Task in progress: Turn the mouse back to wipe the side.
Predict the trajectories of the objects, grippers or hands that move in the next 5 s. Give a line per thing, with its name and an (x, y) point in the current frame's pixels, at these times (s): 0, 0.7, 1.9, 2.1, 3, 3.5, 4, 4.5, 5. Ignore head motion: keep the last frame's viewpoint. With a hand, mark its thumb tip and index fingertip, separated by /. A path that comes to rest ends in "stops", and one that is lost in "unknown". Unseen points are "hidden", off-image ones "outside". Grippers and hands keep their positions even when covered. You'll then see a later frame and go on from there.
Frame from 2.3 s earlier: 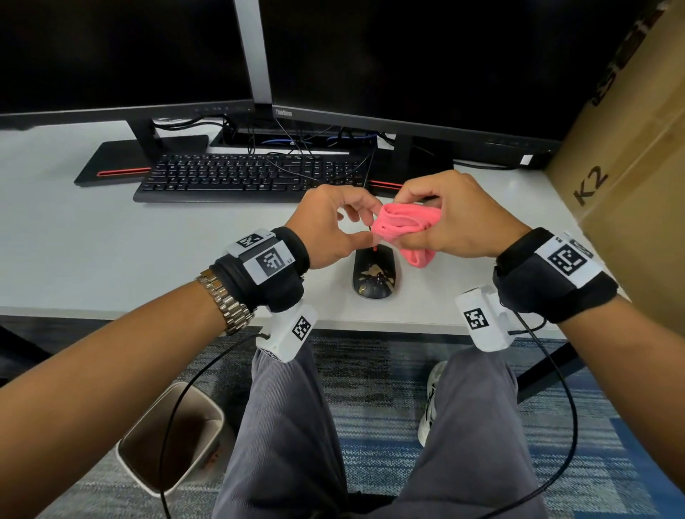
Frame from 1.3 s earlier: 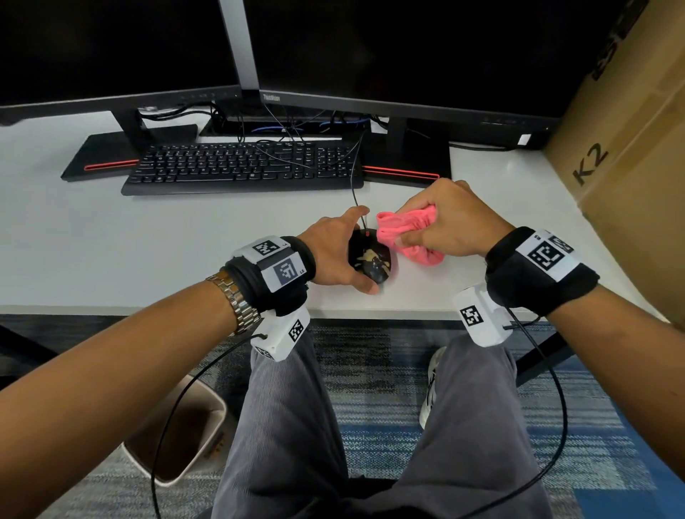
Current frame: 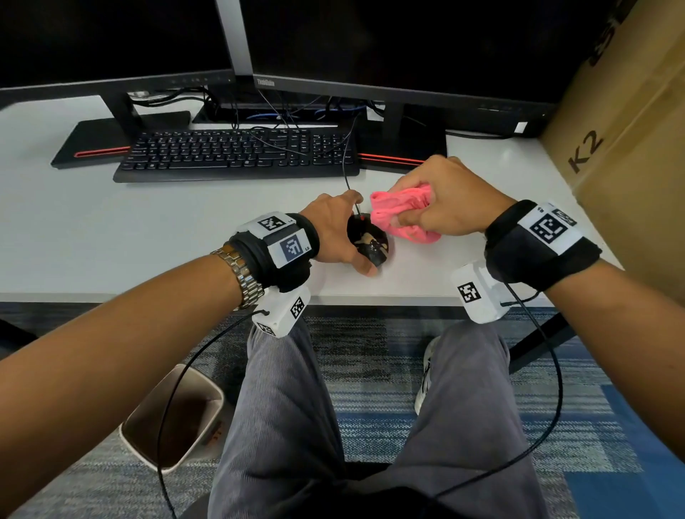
pink cloth: (404, 213) (412, 235) (414, 236) (421, 226) (406, 227) (407, 230) (405, 227) (403, 214) (400, 210)
right hand: (394, 219)/(397, 215) (402, 240)/(425, 238) (401, 240)/(396, 232) (411, 229)/(402, 219) (395, 233)/(398, 228) (403, 232)/(422, 230) (397, 232)/(405, 227) (392, 222)/(393, 210) (390, 214)/(398, 211)

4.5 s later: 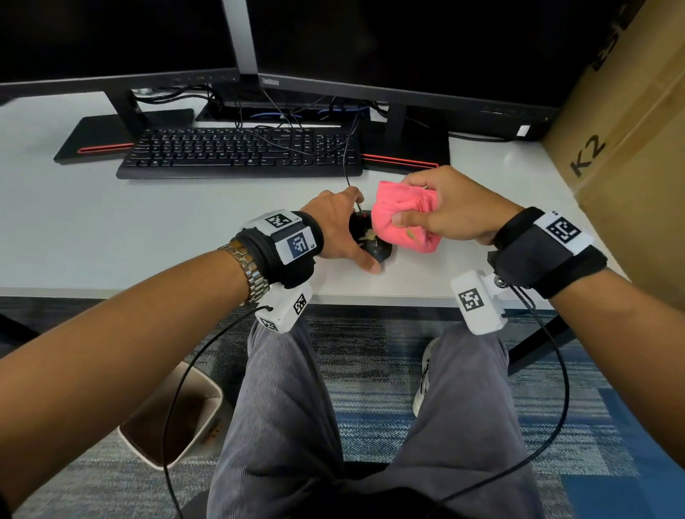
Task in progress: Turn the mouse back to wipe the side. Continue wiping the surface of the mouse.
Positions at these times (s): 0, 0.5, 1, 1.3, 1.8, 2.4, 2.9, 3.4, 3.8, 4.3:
pink cloth: (406, 215) (403, 210) (397, 201) (398, 203) (412, 201) (406, 207) (421, 198) (416, 180) (410, 184) (398, 184)
left hand: (381, 268)/(358, 202) (380, 269)/(357, 202) (379, 269)/(356, 205) (380, 270)/(355, 204) (380, 269)/(356, 203) (380, 269)/(357, 203) (384, 258)/(361, 175) (430, 186)/(389, 176) (424, 164)/(381, 177) (348, 181)/(345, 181)
right hand: (395, 222)/(396, 211) (393, 215)/(401, 212) (387, 204)/(391, 204) (387, 207)/(390, 206) (398, 210)/(405, 203) (397, 212)/(400, 207) (416, 196)/(405, 182) (398, 172)/(408, 174) (409, 159)/(402, 173) (434, 163)/(417, 163)

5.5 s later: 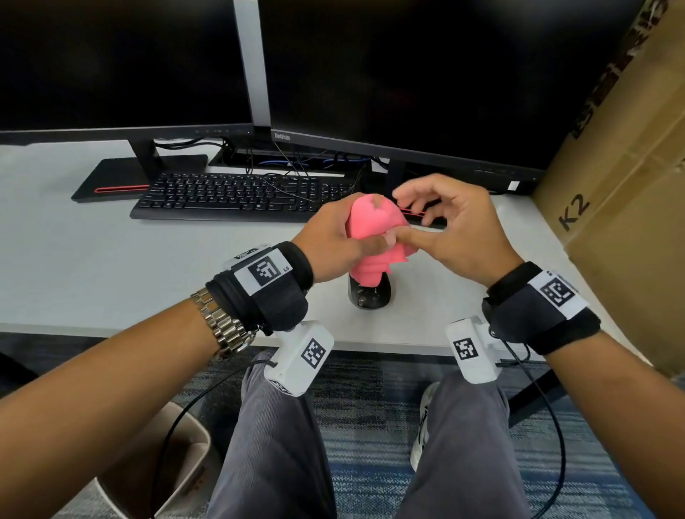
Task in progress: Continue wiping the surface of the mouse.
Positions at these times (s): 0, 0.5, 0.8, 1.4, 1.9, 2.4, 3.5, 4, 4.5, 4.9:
pink cloth: (374, 237) (393, 240) (410, 237) (409, 250) (401, 256) (407, 268) (413, 281) (385, 257) (377, 268) (380, 265)
left hand: (393, 238)/(388, 214) (404, 233)/(385, 196) (394, 234)/(387, 225) (374, 291)/(359, 241) (370, 312)/(358, 242) (370, 312)/(358, 243) (373, 313)/(360, 247) stops
right hand: (390, 229)/(396, 195) (399, 237)/(390, 206) (403, 238)/(404, 217) (407, 260)/(389, 243) (398, 263)/(388, 266) (412, 268)/(405, 278) (410, 285)/(397, 273) (389, 259)/(393, 275) (386, 269)/(397, 276) (393, 272)/(399, 283)

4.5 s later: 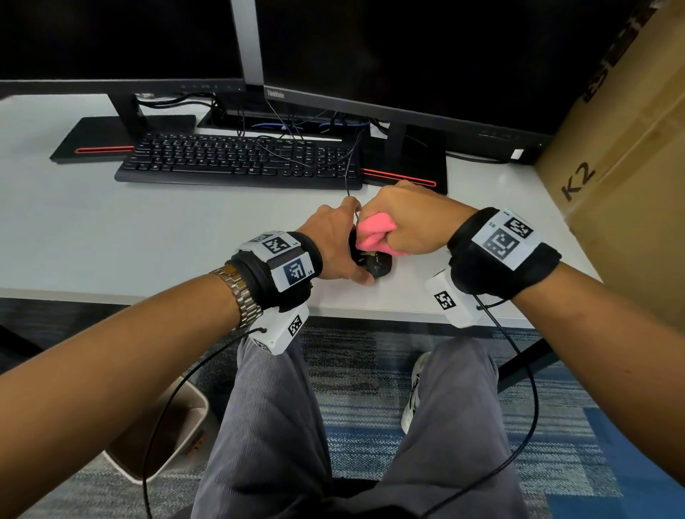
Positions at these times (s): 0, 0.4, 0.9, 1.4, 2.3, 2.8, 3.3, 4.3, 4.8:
pink cloth: (377, 233) (379, 230) (390, 235) (406, 249) (415, 246) (413, 254) (414, 243) (388, 237) (394, 249)
left hand: (372, 282)/(357, 214) (374, 285)/(358, 217) (374, 284)/(357, 216) (373, 282)/(357, 218) (373, 281)/(360, 219) (370, 282)/(358, 218) (363, 268)/(364, 221) (360, 258)/(387, 190) (356, 261)/(389, 195)
right hand: (385, 234)/(397, 242) (393, 237)/(399, 250) (400, 239)/(396, 249) (402, 243)/(388, 249) (414, 249)/(395, 245) (411, 254)/(395, 256) (416, 242)/(410, 248) (381, 236)/(383, 242) (389, 244)/(392, 251)

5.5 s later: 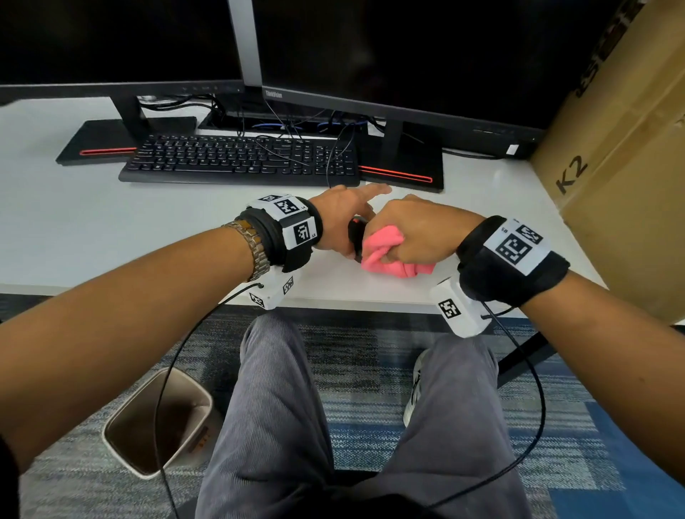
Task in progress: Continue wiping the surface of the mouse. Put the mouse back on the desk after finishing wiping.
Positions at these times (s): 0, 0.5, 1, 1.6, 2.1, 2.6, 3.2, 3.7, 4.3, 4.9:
pink cloth: (390, 253) (401, 246) (404, 229) (406, 237) (406, 248) (423, 210) (402, 204) (408, 191) (375, 199) (418, 198)
left hand: (357, 258)/(384, 191) (351, 259)/(388, 206) (350, 255)/(386, 182) (350, 259)/(384, 188) (349, 258)/(384, 213) (361, 228)/(365, 175) (397, 208)/(368, 205) (371, 183)/(353, 174) (376, 201)/(371, 183) (362, 230)/(347, 188)
right hand: (385, 248)/(390, 260) (399, 238)/(410, 251) (398, 230)/(392, 235) (396, 243)/(391, 245) (402, 256)/(384, 258) (412, 212)/(410, 197) (397, 181)/(390, 181) (413, 179)/(407, 170) (386, 207)/(400, 131) (407, 207)/(418, 186)

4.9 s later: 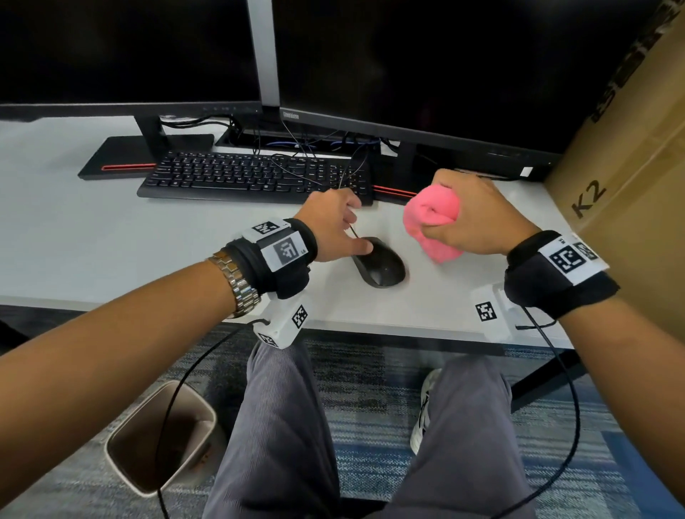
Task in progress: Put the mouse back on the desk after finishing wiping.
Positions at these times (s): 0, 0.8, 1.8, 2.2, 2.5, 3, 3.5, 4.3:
pink cloth: (433, 222) (430, 264) (399, 230) (412, 246) (381, 219) (369, 255) (383, 269) (420, 251)
black wired mouse: (379, 262) (383, 262) (379, 263) (377, 264) (374, 265) (380, 275) (363, 262) (379, 262)
left hand: (376, 252)/(361, 209) (388, 289)/(371, 228) (378, 289)/(368, 224) (378, 291)/(366, 217) (375, 292)/(355, 211) (375, 295)/(352, 204) (340, 263)/(353, 227) (381, 265)/(367, 220)
right hand: (422, 230)/(433, 209) (426, 264)/(415, 252) (403, 229)/(398, 232) (412, 247)/(406, 246) (391, 221)/(397, 225) (385, 260)/(390, 266) (399, 278)/(382, 279) (412, 258)/(408, 241)

